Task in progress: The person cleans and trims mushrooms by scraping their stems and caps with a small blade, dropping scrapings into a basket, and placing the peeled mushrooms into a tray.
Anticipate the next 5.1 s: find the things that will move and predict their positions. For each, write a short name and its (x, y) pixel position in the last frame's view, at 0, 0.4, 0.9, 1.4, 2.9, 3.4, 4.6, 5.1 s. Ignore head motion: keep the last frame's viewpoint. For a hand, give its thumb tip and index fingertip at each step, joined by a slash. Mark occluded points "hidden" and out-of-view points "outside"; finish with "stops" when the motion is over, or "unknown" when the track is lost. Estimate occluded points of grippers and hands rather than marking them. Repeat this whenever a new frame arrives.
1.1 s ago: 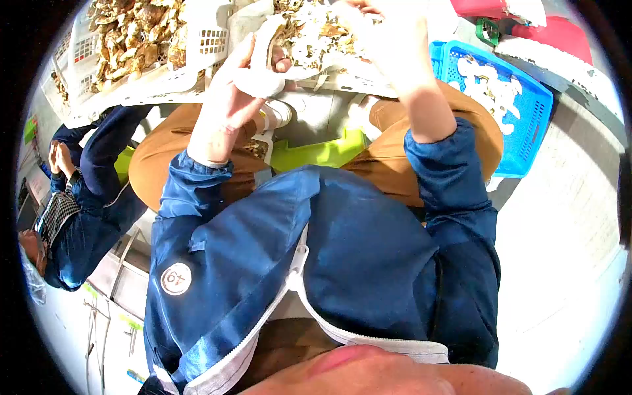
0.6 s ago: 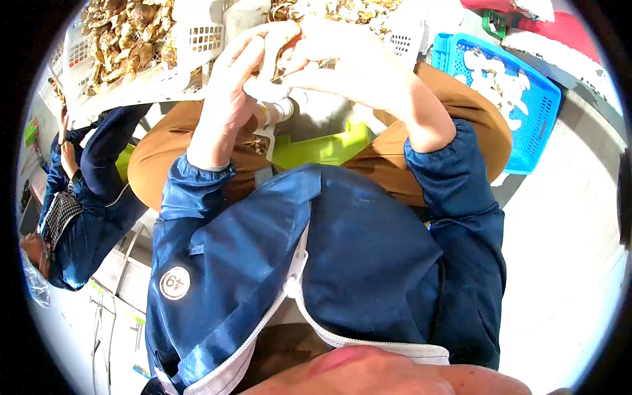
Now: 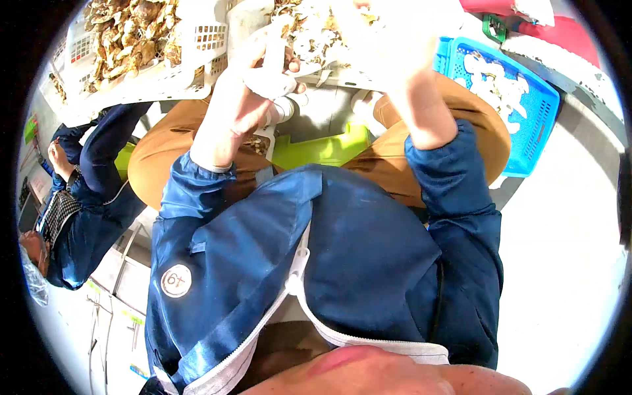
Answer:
peeled white mushroom: (272, 68) (274, 66) (281, 68) (286, 51) (506, 239) hidden hidden hidden
left hand: (262, 41)/(286, 27) (269, 54)/(286, 26) (271, 45)/(291, 28) (270, 39)/(277, 27) (465, 242)/(470, 196) (413, 394)/(430, 394) (175, 17)/outside (166, 18)/outside
right hand: (340, 8)/(345, 6) (314, 27)/(313, 19) (327, 15)/(330, 11) outside (547, 202)/(547, 190) (489, 139)/(489, 140) outside outside

